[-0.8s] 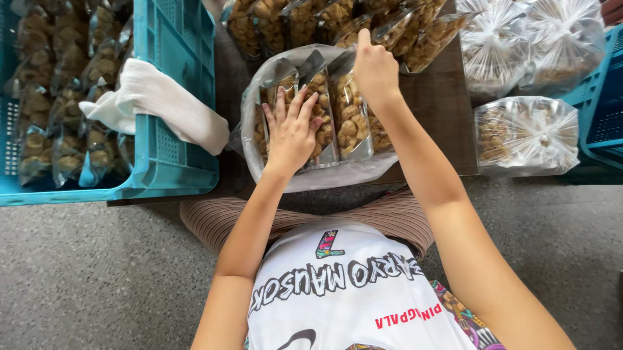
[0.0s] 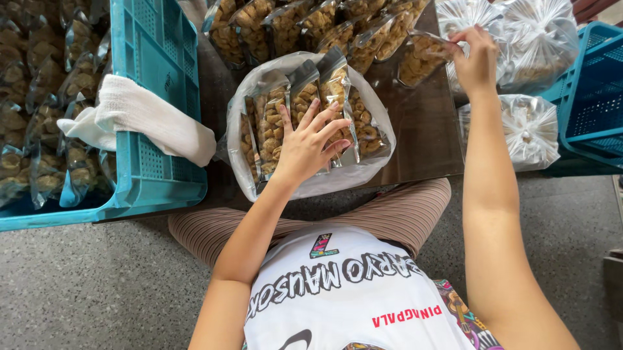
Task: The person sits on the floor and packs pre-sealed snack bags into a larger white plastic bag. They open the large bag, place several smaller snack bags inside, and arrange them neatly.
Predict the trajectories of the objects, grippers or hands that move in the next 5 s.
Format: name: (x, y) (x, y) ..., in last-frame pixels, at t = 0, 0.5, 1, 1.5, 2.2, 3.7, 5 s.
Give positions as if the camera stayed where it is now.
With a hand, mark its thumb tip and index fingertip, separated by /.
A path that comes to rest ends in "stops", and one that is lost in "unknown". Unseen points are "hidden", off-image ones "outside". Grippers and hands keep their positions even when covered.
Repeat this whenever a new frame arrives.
large white plastic bag: (310, 124) (310, 124) (310, 132) (310, 130) (316, 126) (304, 160) (305, 123)
clear snack pouch: (422, 58) (386, 137) (375, 111) (373, 110) (370, 109) hidden (358, 115)
left hand: (348, 146)/(346, 124) (352, 147)/(348, 120) (376, 168)/(398, 138) (373, 163)/(392, 136) (370, 159)/(389, 126) unknown
right hand: (451, 43)/(457, 40) (382, 69)/(390, 71) (389, 56)/(377, 75) (380, 75)/(370, 76) (399, 132)/(389, 138) (309, 162)/(359, 95) (229, 139)/(235, 92)

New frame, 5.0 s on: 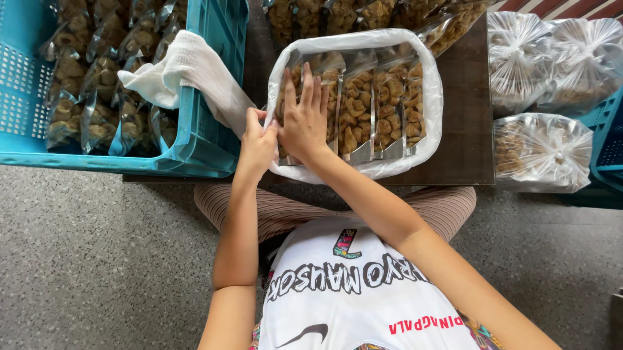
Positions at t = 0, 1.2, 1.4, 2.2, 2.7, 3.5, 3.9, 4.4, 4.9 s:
clear snack pouch: (292, 112) (298, 99) stops
clear snack pouch: hidden (378, 4) outside (346, 87) (328, 94) (351, 99) (345, 87) stops
clear snack pouch: hidden hidden hidden (458, 29) (442, 22) (380, 93) (373, 103) (367, 101) (367, 101)
clear snack pouch: hidden hidden hidden hidden hidden (465, 25) (465, 25) (462, 40) (432, 88)
left hand: (273, 119)/(268, 117) (297, 124)/(287, 99) (303, 114)/(287, 92) (359, 114)/(345, 61) (331, 108)/(320, 71) (368, 85)/(347, 45) (381, 92)/(364, 49) (362, 91)/(363, 56) (347, 89)/(356, 55)
right hand: (273, 112)/(290, 65) outside outside (364, 160)/(361, 160) (439, 30)/(436, 28) (370, 153)/(378, 139) (414, 126)/(416, 123) (484, 35)/(487, 29) (448, 140)/(470, 126)

